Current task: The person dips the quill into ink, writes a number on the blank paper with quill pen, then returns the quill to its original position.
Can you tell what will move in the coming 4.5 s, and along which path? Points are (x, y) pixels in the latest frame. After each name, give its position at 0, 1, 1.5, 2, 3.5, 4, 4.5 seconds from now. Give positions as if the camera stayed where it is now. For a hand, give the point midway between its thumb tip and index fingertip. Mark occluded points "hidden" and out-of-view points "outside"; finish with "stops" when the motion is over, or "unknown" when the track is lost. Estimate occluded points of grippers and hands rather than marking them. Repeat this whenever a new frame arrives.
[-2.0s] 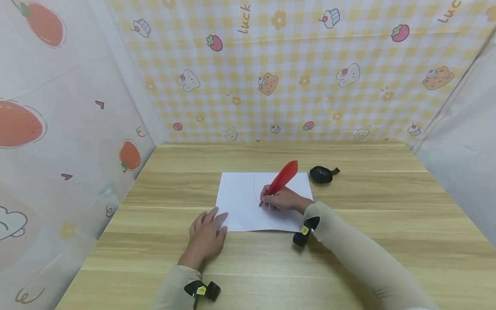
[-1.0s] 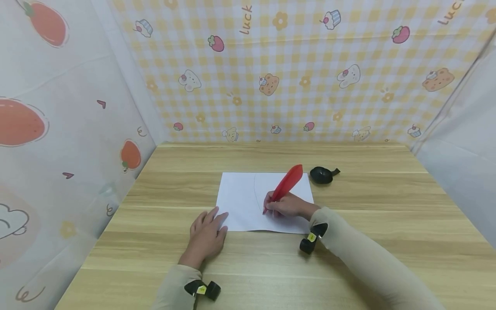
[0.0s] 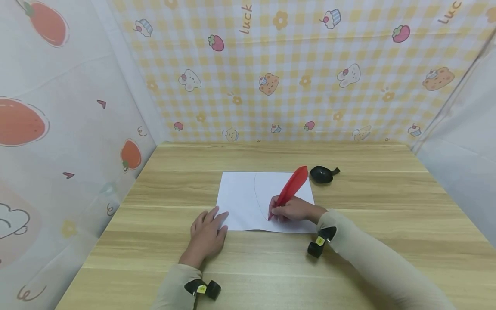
red feather quill pen: (290, 189) (295, 187) (297, 184) (298, 181) (296, 174) (294, 172) (292, 170)
right hand: (269, 214) (274, 214) (277, 210) (278, 206) (276, 196) (274, 193) (272, 190)

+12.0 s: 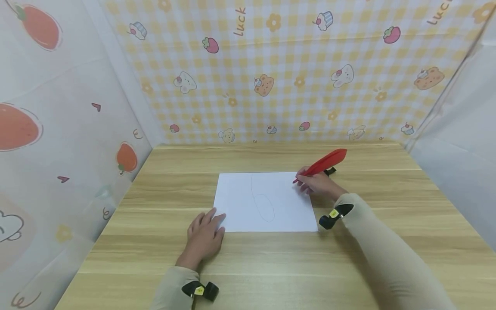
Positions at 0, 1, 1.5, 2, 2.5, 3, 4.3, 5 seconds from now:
red feather quill pen: (322, 164) (350, 162) (350, 170) (343, 180) (344, 195) (343, 198) stops
right hand: (295, 177) (322, 169) (329, 169) (332, 173) (333, 178) stops

